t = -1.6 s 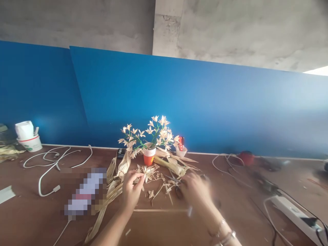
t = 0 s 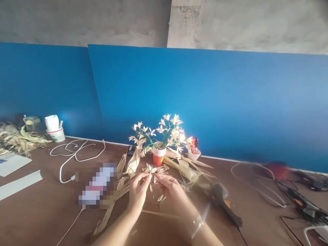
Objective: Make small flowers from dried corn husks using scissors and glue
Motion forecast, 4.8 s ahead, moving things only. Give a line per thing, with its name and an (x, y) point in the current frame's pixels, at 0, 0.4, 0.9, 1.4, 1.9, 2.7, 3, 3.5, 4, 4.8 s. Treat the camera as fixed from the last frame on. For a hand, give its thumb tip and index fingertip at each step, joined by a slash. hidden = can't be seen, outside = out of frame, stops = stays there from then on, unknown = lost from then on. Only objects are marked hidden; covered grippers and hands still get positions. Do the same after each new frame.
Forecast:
left hand: (151, 175)/(151, 177) (152, 176)/(153, 179) (152, 175)/(151, 179) (153, 175)/(152, 180) (153, 175)/(152, 180) (157, 179)/(156, 184) (157, 180)/(156, 183) (153, 180)/(155, 183) (153, 180)/(157, 184) (153, 179)/(156, 181)
right hand: (159, 177)/(156, 177) (155, 179)/(159, 182) (157, 183)/(156, 180) (157, 184)/(155, 187) (155, 183)/(155, 188) (162, 179)/(160, 180) (161, 178)/(159, 180) (161, 179)/(160, 182) (161, 178)/(160, 182) (161, 177)/(160, 179)

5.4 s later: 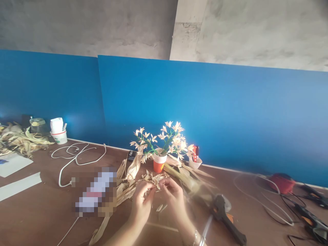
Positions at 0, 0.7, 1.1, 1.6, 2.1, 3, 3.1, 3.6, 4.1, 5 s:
left hand: (155, 187)/(157, 191) (151, 186)/(154, 188) (151, 186)/(155, 189) (149, 185)/(153, 187) (152, 186)/(151, 179) (151, 188)/(153, 187) (150, 187)/(153, 186) (151, 188)/(153, 189) (151, 188)/(153, 187) (161, 193)/(159, 193)
right hand: (160, 182)/(159, 186) (160, 185)/(161, 179) (159, 181)/(163, 192) (162, 179)/(163, 193) (162, 179)/(165, 190) (161, 188)/(161, 194) (161, 188)/(161, 195) (162, 190)/(159, 195) (162, 191)/(160, 196) (161, 185)/(160, 190)

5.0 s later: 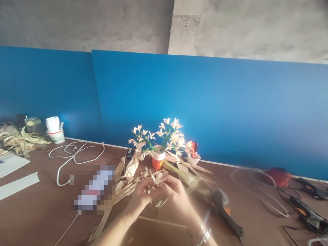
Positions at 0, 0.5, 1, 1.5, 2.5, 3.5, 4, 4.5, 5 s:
small corn husk flower: (155, 181) (156, 182) (152, 183) (153, 185) (156, 194) (155, 194) (156, 197) (156, 198) (156, 200)
left hand: (159, 190)/(157, 190) (154, 181)/(155, 185) (150, 180)/(152, 181) (151, 181)/(154, 184) (156, 189)/(155, 195) (156, 191)/(155, 192) (156, 192)/(154, 194) (156, 193)/(155, 194) (159, 192)/(158, 195)
right hand: (159, 182)/(158, 187) (161, 184)/(158, 188) (159, 179)/(156, 188) (156, 185)/(156, 192) (161, 192)/(155, 194) (158, 187)/(153, 188) (158, 191)/(155, 193) (161, 194)/(155, 193) (160, 196)/(155, 196)

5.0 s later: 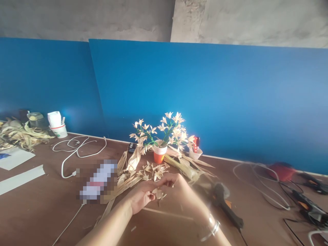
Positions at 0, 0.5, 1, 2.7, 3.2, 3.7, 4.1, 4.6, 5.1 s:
small corn husk flower: (158, 193) (159, 194) (156, 185) (152, 177) (152, 176) (152, 176) (155, 183) (156, 182) (154, 177)
left hand: (161, 186)/(159, 188) (160, 187)/(158, 190) (157, 183)/(155, 183) (154, 178)/(154, 179) (153, 175)/(154, 181) (152, 177)/(154, 180) (156, 181)/(156, 182) (157, 181)/(157, 184) (154, 177)/(152, 178)
right hand: (162, 189)/(157, 189) (158, 184)/(158, 185) (160, 180)/(159, 178) (155, 179)/(157, 185) (152, 181)/(155, 188) (152, 183)/(156, 190) (160, 180)/(159, 183) (159, 178)/(163, 184) (156, 177)/(157, 184)

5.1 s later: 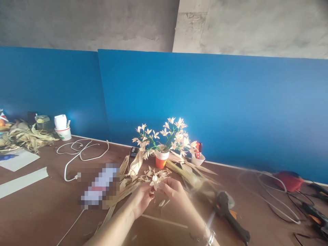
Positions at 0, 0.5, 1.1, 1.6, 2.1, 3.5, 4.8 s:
left hand: (156, 183)/(155, 184) (159, 186)/(157, 189) (157, 177)/(159, 187) (153, 177)/(152, 184) (150, 177)/(153, 184) (153, 179)/(155, 185) (152, 175)/(155, 182)
right hand: (158, 183)/(159, 190) (157, 186)/(158, 189) (164, 180)/(164, 184) (164, 180)/(166, 186) stops

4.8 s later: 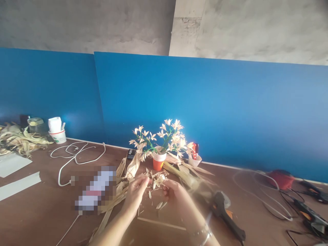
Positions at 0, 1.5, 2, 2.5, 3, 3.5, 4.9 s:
small corn husk flower: (158, 180) (156, 190) (154, 185) (157, 189) (158, 203) (160, 210) (155, 186)
left hand: (149, 177)/(152, 184) (155, 190)/(153, 197) (150, 187)/(150, 192) (158, 191)/(156, 196) (163, 206)/(160, 209) (167, 215)/(164, 217) (150, 187)/(150, 189)
right hand: (162, 181)/(164, 186) (157, 186)/(164, 196) (155, 188)/(159, 198) (160, 182)/(162, 190) (159, 191)/(162, 197) (158, 204)/(162, 205) (154, 188)/(159, 200)

